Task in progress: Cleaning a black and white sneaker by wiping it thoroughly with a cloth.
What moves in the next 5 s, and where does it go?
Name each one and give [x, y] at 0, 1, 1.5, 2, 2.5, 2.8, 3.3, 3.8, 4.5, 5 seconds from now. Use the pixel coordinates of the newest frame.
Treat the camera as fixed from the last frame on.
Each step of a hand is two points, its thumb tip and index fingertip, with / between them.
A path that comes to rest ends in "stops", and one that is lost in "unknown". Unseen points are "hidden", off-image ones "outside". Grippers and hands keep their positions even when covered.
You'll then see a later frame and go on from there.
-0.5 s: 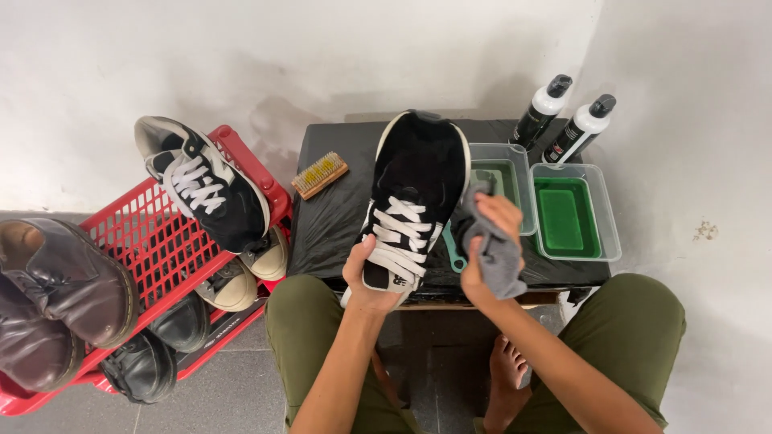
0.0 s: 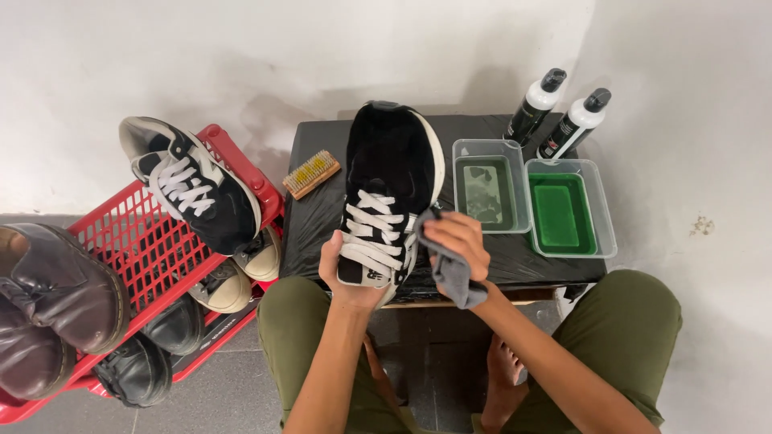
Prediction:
black and white sneaker: [388, 197] [415, 170] [405, 166] [409, 172] [391, 175] [406, 177] [402, 177] [402, 174] [397, 176] [387, 172]
gray cloth: [449, 259] [489, 185] [486, 186] [497, 191] [476, 206] [477, 196] [488, 196] [489, 188] [469, 180] [446, 98]
left hand: [359, 226]/[368, 237] [361, 179]/[405, 197] [426, 187]/[401, 177] [420, 192]/[397, 191] [408, 210]/[404, 213] [408, 202]/[422, 202] [366, 214]/[403, 197] [314, 222]/[380, 184] [358, 213]/[373, 184] [365, 210]/[366, 186]
right hand: [429, 255]/[428, 234] [472, 169]/[471, 135] [473, 169]/[470, 134] [478, 186]/[484, 153] [468, 203]/[453, 169] [459, 187]/[461, 168] [460, 186]/[460, 194] [467, 173]/[475, 151] [438, 171]/[469, 140] [416, 81]/[423, 67]

